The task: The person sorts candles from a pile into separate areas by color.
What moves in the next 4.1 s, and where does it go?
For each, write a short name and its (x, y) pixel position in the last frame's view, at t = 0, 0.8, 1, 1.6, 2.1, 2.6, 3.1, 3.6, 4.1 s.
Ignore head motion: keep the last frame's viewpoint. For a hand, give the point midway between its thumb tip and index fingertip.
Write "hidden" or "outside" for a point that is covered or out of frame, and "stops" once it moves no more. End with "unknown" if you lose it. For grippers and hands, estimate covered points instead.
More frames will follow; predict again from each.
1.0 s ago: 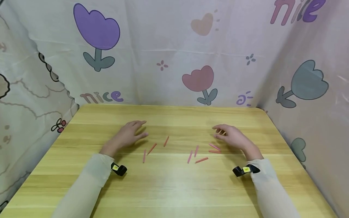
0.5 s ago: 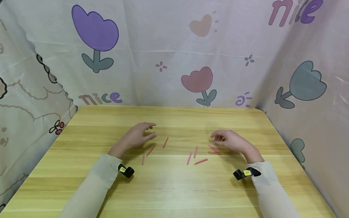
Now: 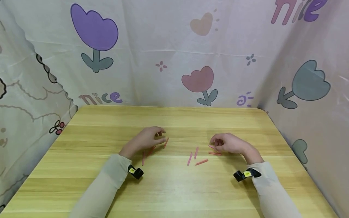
red candle: (166, 142) (167, 142) (166, 142) (165, 143) (164, 143) (162, 140) (158, 135) (154, 131) (152, 130)
pink candle: (214, 148) (213, 148) (213, 148) (213, 147) (208, 143) (201, 137) stops
left hand: (162, 138) (164, 144) (162, 145) (160, 146) (160, 146) (161, 142) (156, 136) (153, 133) (151, 132)
right hand: (210, 148) (210, 150) (211, 150) (210, 149) (203, 144) (196, 138) stops

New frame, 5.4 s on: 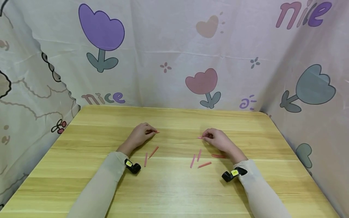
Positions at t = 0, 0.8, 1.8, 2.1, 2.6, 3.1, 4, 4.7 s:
red candle: (219, 156) (219, 156) (217, 156) (217, 156) (216, 153) (214, 152) (197, 142) (182, 136)
right hand: (200, 139) (203, 142) (215, 157) (215, 157) (215, 156) (212, 154) (193, 144) (179, 138)

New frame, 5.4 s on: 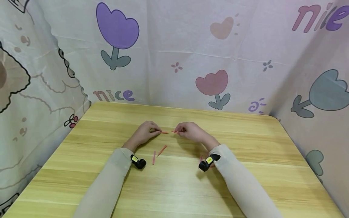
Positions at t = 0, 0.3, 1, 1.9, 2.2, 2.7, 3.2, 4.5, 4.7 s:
red candle: (177, 132) (172, 130) (164, 129) (164, 132) stops
left hand: (157, 134) (157, 132) (157, 131) (157, 133) (157, 132) (157, 132) (157, 137) (163, 149) (162, 150)
right hand: (173, 134) (169, 131) (161, 130) (165, 129) (170, 129) (180, 132) (188, 135) (205, 151) (205, 154)

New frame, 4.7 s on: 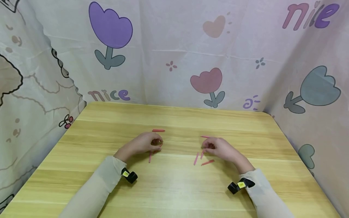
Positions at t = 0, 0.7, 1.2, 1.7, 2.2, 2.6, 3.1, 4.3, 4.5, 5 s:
red candle: (154, 151) (156, 150) (155, 150) (155, 148) (158, 148) (159, 148) (159, 146) (158, 139) (158, 136) (158, 130)
left hand: (158, 148) (157, 149) (154, 147) (151, 147) (152, 149) (152, 150) (152, 148) (154, 141) (154, 138) (154, 132)

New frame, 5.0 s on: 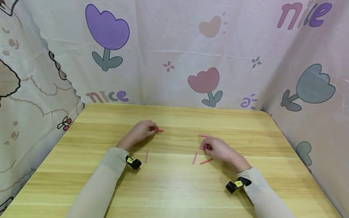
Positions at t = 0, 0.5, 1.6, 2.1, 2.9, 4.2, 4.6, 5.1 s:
pink candle: (204, 148) (205, 145) (208, 129) (208, 129) (206, 133) stops
right hand: (200, 151) (200, 148) (203, 131) (203, 131) (201, 133) (202, 136) (204, 136) (205, 139)

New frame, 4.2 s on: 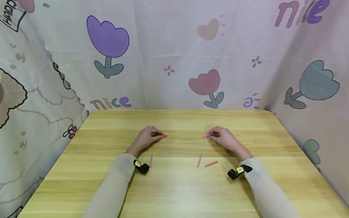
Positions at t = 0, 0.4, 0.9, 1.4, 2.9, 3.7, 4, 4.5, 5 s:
pink candle: (200, 160) (200, 160) (200, 160) (200, 160) (199, 161) (202, 158) (204, 157) (206, 155) (209, 146)
right hand: (205, 138) (207, 138) (208, 141) (204, 147) (195, 164) (199, 160) (202, 160) (203, 158) (205, 149)

